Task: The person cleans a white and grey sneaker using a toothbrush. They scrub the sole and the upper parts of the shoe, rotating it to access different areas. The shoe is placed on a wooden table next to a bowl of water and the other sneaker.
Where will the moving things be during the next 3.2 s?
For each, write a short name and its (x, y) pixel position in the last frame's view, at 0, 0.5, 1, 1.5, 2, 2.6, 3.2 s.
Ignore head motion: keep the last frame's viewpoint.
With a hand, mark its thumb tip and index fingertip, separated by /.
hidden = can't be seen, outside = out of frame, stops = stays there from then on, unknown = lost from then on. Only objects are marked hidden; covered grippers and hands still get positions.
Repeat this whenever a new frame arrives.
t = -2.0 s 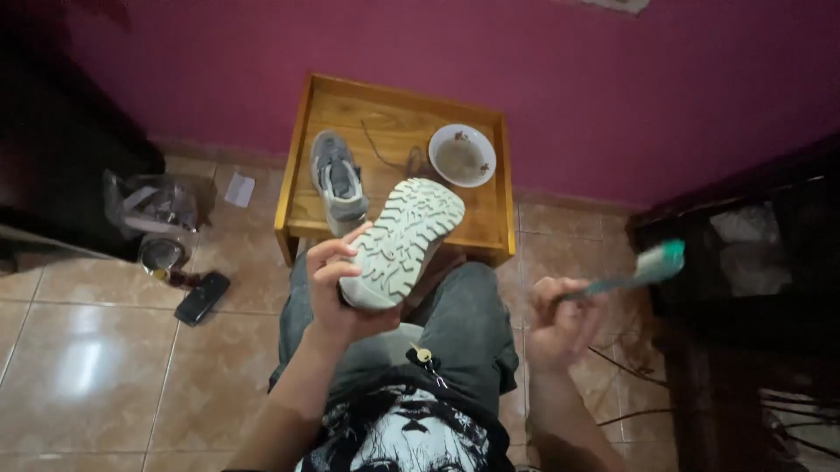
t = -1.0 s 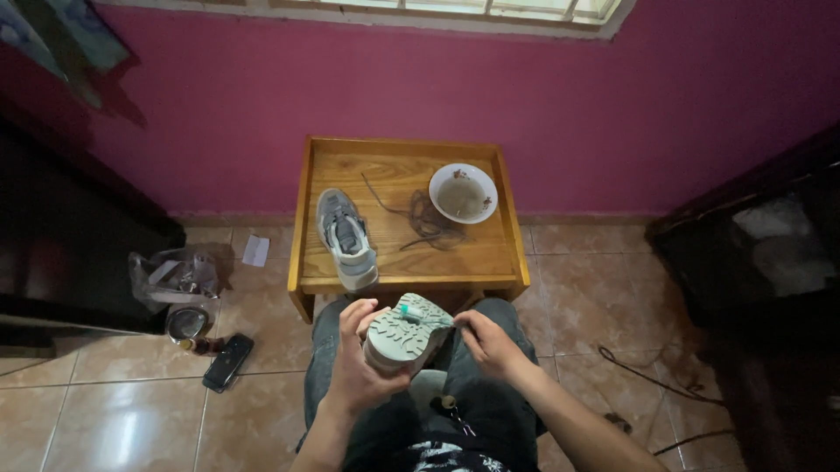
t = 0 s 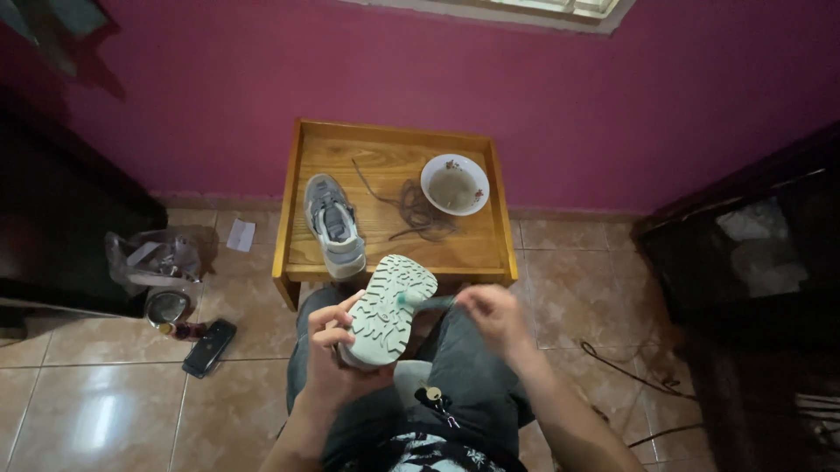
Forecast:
white and grey sneaker: (388, 309) (379, 308) (391, 320) (409, 337) (418, 328) (426, 321) (420, 309)
teal toothbrush: (433, 303) (455, 284) (447, 305) (468, 310) (527, 273) (525, 261) (521, 248)
left hand: (396, 360)/(346, 335) (388, 356)/(338, 334) (405, 362)/(349, 350) (411, 377)/(354, 361) (373, 359)/(333, 323) (347, 310)/(351, 295) (331, 297)/(349, 284)
right hand: (463, 304)/(460, 299) (476, 314)/(465, 288) (478, 326)/(461, 313) (495, 318)/(480, 311) (500, 322)/(502, 293) (510, 314)/(486, 294) (497, 303)/(487, 278)

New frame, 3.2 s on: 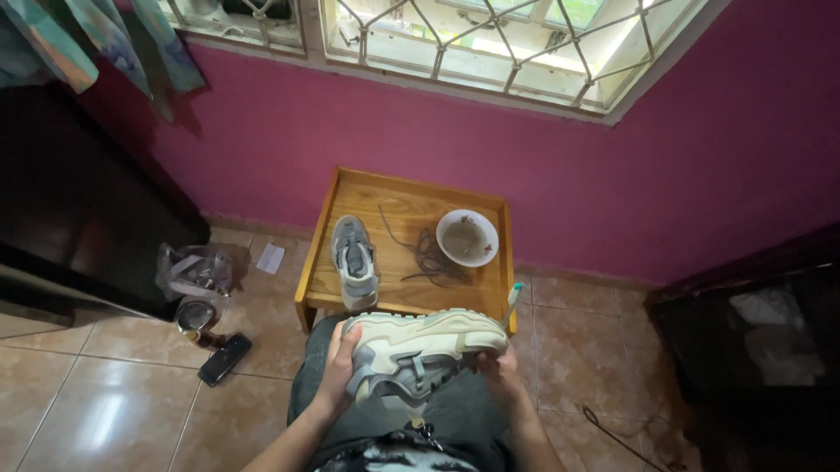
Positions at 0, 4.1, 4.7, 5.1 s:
white and grey sneaker: (420, 351) (448, 449) (445, 409) (383, 459)
teal toothbrush: (509, 312) (560, 453) (550, 409) (493, 437)
right hand: (484, 356)/(479, 334) (551, 429)/(521, 457) (531, 406)/(502, 385) (457, 439)/(450, 429)

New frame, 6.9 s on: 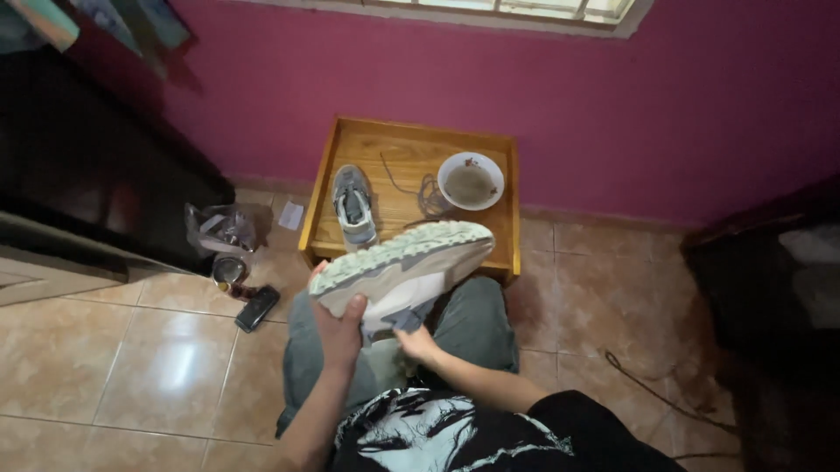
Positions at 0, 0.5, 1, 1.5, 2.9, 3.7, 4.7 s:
white and grey sneaker: (400, 275) (395, 234) (375, 230) (368, 241) (373, 250) stops
teal toothbrush: (494, 260) (490, 261) (476, 225) (470, 215) (445, 224) (444, 242) (434, 235)
left hand: (367, 293)/(326, 262) (375, 251)/(326, 219) (366, 253)/(316, 234) (354, 263)/(301, 245) (362, 279)/(308, 257) (367, 291)/(306, 268) (382, 299)/(315, 276)
right hand: (394, 324)/(396, 313) (491, 277)/(476, 276) (477, 254)/(472, 243) (472, 242)/(468, 230) (455, 256)/(454, 238) (449, 273)/(451, 256) (453, 270)/(446, 250)

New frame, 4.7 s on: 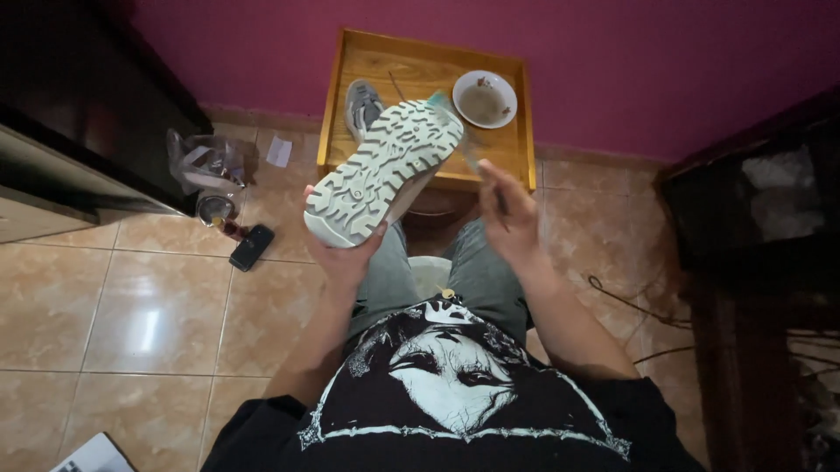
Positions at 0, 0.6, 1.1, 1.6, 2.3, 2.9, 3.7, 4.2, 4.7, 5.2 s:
white and grey sneaker: (383, 172) (384, 173) (394, 172) (388, 176) (411, 183) (406, 170) (408, 178) (414, 125) (397, 115) (397, 115)
white and grey sneaker: (364, 108) (364, 108) (364, 108) (364, 108) (364, 108) (364, 108) (364, 108) (364, 108) (364, 108) (339, 99)
teal toothbrush: (466, 147) (471, 139) (461, 148) (457, 164) (472, 185) (459, 188) (472, 177) (470, 205) (469, 211) (455, 216)
left hand: (394, 228)/(313, 196) (399, 229)/(312, 200) (405, 230)/(319, 198) (325, 204)/(326, 186) (411, 237)/(345, 193) (412, 240)/(336, 187) (414, 225)/(410, 191) (423, 164)/(442, 153) (425, 166)/(437, 158) (373, 154)/(340, 132)
right hand: (487, 192)/(481, 166) (496, 190)/(490, 163) (484, 188)/(475, 166) (486, 196)/(477, 178) (492, 225)/(487, 208) (491, 220)/(485, 202) (495, 213)/(494, 189) (490, 242)/(485, 228) (488, 244)/(482, 232) (476, 249)/(470, 237)

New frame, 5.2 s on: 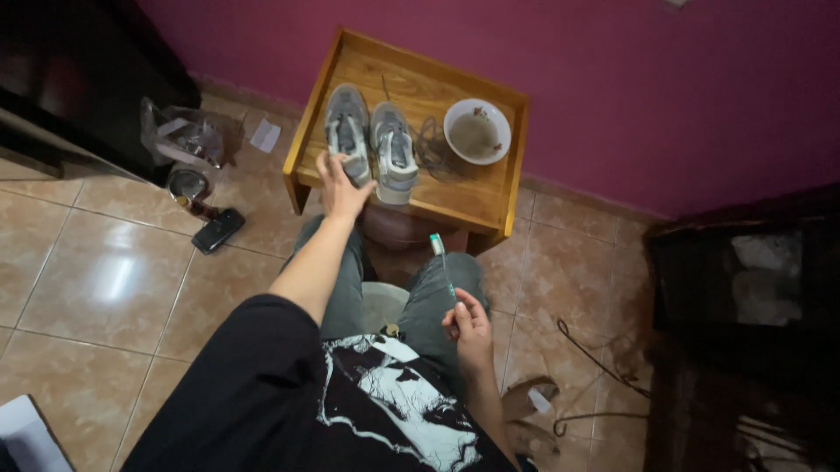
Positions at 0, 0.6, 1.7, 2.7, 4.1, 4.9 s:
white and grey sneaker: (348, 134) (362, 147) (376, 246) (326, 279) (358, 277) (359, 263)
teal toothbrush: (445, 269) (468, 270) (396, 261) (399, 256) (507, 204) (514, 244)
left hand: (374, 183)/(344, 157) (323, 187)/(292, 177) (305, 277)/(335, 258) (284, 290)/(310, 282) (316, 299)/(317, 251) (292, 270)/(293, 233)
right hand: (460, 307)/(456, 292) (472, 308)/(465, 296) (432, 284)/(423, 267) (448, 273)/(432, 259) (458, 214)/(436, 191) (469, 245)/(456, 238)

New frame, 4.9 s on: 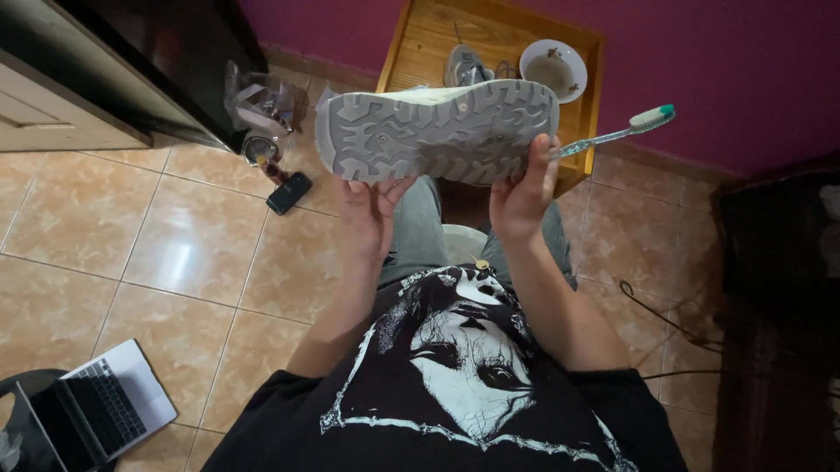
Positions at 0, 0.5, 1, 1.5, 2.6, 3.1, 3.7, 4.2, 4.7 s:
white and grey sneaker: (437, 131) (433, 134) (433, 134) (433, 136) (486, 171) (473, 171) stops
teal toothbrush: (606, 136) (604, 140) (601, 141) (598, 139) (618, 179) (599, 180) (600, 188) stops
left hand: (351, 186)/(351, 149) (345, 186)/(351, 148) (342, 179)/(371, 168) (341, 182)/(365, 164) (415, 199)/(398, 161) (411, 187)/(403, 159) (379, 183)/(400, 160) (395, 180)/(385, 156) (391, 185)/(386, 159)
right hand: (551, 142)/(534, 137) (548, 139)/(532, 139) (546, 144)/(529, 145) (543, 146)/(530, 143) (575, 198)/(558, 197) (558, 208)/(546, 209) (561, 214)/(553, 198) stops

